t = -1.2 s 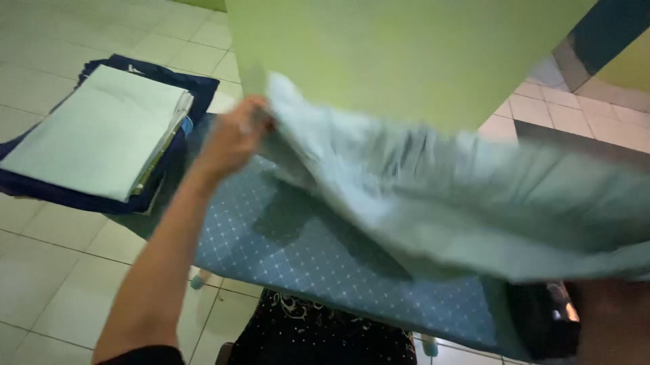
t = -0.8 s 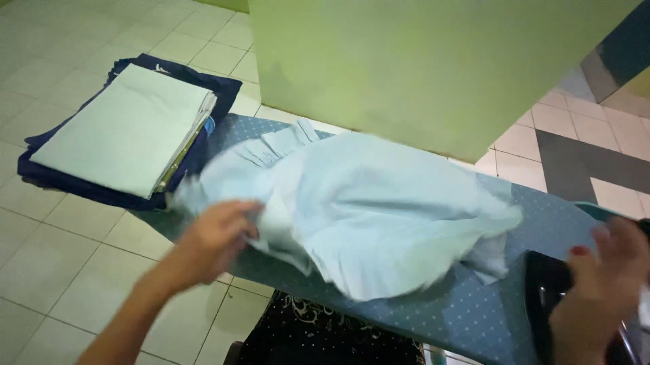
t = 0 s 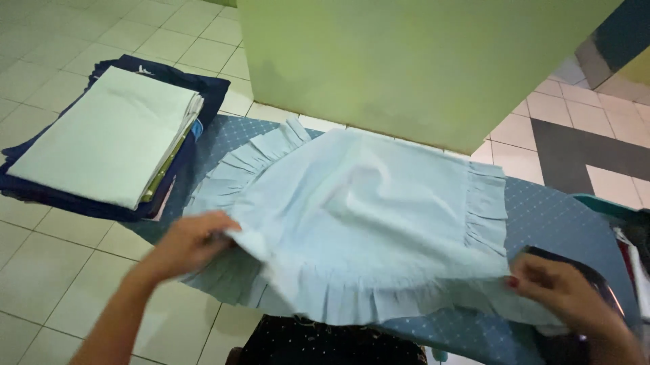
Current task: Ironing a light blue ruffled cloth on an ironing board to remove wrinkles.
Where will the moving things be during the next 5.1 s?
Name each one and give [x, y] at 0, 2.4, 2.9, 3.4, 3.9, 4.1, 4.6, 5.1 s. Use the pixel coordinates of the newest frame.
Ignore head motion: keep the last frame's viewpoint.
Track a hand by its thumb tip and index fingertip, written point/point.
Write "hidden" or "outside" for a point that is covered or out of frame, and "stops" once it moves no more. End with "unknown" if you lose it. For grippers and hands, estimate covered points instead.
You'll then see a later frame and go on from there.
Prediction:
light blue ruffled cloth: [366, 218] [461, 49] [386, 222] [385, 225] [376, 229] [374, 226] [372, 226] [374, 213]
left hand: [227, 238]/[242, 229] [259, 71]/[258, 88] [250, 222]/[264, 226] [247, 215]/[248, 184] [285, 145]/[281, 147] [287, 136]/[271, 131] [286, 128]/[283, 132] [339, 204]/[332, 172]

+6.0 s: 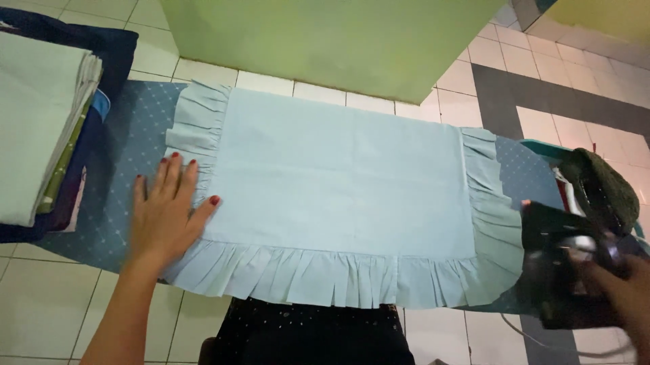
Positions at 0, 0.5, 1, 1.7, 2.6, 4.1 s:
black electric iron: [574, 266] [530, 251] [326, 252] [263, 259] [411, 260] [386, 236]
left hand: [215, 199]/[194, 162] [202, 203]/[187, 169] [147, 196]/[147, 169] [156, 184]/[151, 168] [156, 191]/[146, 172] [161, 238]/[148, 251]
right hand: [574, 258]/[584, 268] [546, 243]/[548, 238] [344, 251]/[351, 233] [286, 268]/[282, 242] [435, 270]/[429, 250] [401, 232]/[408, 217]

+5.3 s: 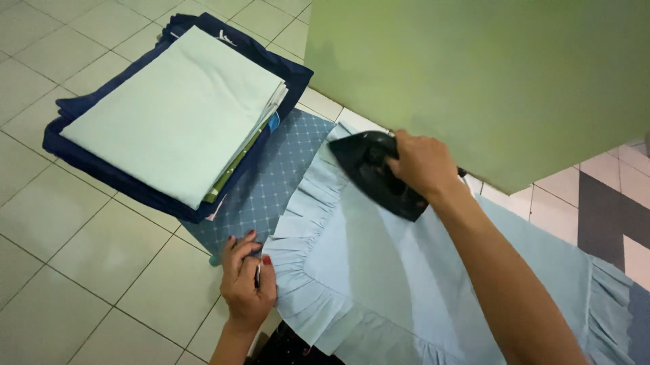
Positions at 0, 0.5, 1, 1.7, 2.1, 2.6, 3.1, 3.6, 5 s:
black electric iron: [381, 170] [398, 194] [411, 319] [490, 216] [474, 287] [490, 311] [550, 245] outside outside
left hand: [263, 258]/[264, 264] [259, 257]/[262, 266] [376, 221]/[377, 200] [392, 198]/[383, 172] stops
right hand: [389, 160]/[403, 151] [406, 183]/[418, 173] [431, 322]/[444, 303] [500, 207]/[517, 200] [488, 289]/[491, 261] [509, 317]/[514, 294] [568, 236]/[582, 232] outside/[558, 356] outside

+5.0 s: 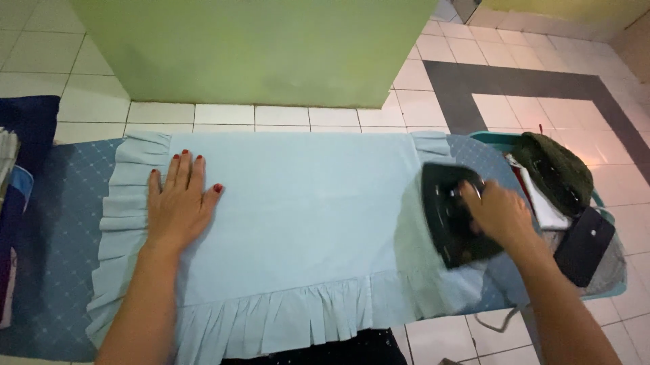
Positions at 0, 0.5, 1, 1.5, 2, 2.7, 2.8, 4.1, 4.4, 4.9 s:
black electric iron: [457, 213] [424, 222] [388, 170] [353, 214] [314, 181] [229, 185] [207, 179] [167, 240] [153, 243] [179, 289]
left hand: [218, 181]/[201, 159] [184, 190]/[163, 160] [145, 186]/[100, 171] [129, 188]/[118, 201] [124, 181]/[118, 194] [120, 188]/[114, 191] [115, 187]/[109, 187] [77, 189]/[70, 187] [75, 245]/[73, 245] [84, 334]/[71, 326]
right hand: [469, 183]/[482, 192] [429, 199]/[444, 213] [388, 138]/[405, 157] [344, 191]/[371, 199] [305, 149]/[327, 160] [204, 158]/[243, 162] [178, 151]/[221, 153] [123, 220]/[178, 205] [107, 219]/[161, 204] [145, 281]/[192, 254]

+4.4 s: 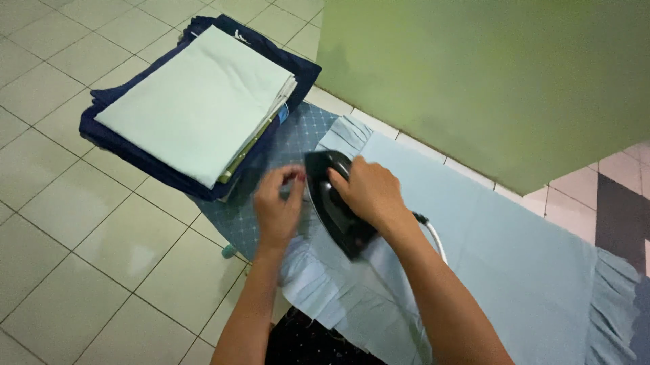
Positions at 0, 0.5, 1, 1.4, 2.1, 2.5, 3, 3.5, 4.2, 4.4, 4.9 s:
black electric iron: [340, 203] [347, 250] [294, 235] [320, 282] [423, 323] [416, 322] outside [467, 351] [485, 341] [475, 300] [506, 221]
left hand: [302, 174]/[303, 173] [267, 236]/[263, 225] [246, 247]/[240, 227] [239, 262]/[241, 247] [341, 259]/[341, 247] [352, 245]/[351, 220] [358, 244]/[350, 210] [400, 263]/[393, 223] [400, 266]/[391, 227] stops
right hand: [329, 169]/[358, 178] [336, 228]/[365, 229] [276, 214]/[305, 210] [305, 269]/[338, 266] [421, 317]/[443, 301] [416, 322]/[435, 306] outside outside/[501, 363] [512, 355]/[523, 344] [491, 301]/[506, 288] [524, 213]/[541, 213]

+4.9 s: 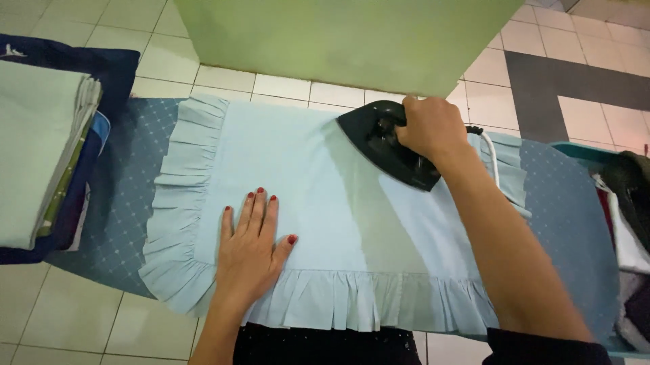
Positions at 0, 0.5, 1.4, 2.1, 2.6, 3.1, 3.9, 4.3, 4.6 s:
black electric iron: [391, 142] [413, 237] [505, 159] [487, 262] [380, 288] [387, 293] [270, 279] [195, 288] [300, 284]
left hand: [292, 235]/[274, 198] [293, 236]/[274, 198] [291, 237]/[275, 198] [279, 244]/[263, 204] [230, 231]/[205, 198] [205, 236]/[179, 202] [154, 289]/[130, 266] [144, 341]/[105, 317] [200, 320]/[201, 279]
right hand: [403, 128]/[418, 122] [426, 231]/[429, 225] [525, 148]/[538, 150] [507, 250]/[506, 252] [406, 307]/[403, 290] [420, 309]/[414, 291] [288, 286]/[291, 265] [218, 283]/[211, 277] [322, 278]/[320, 259]

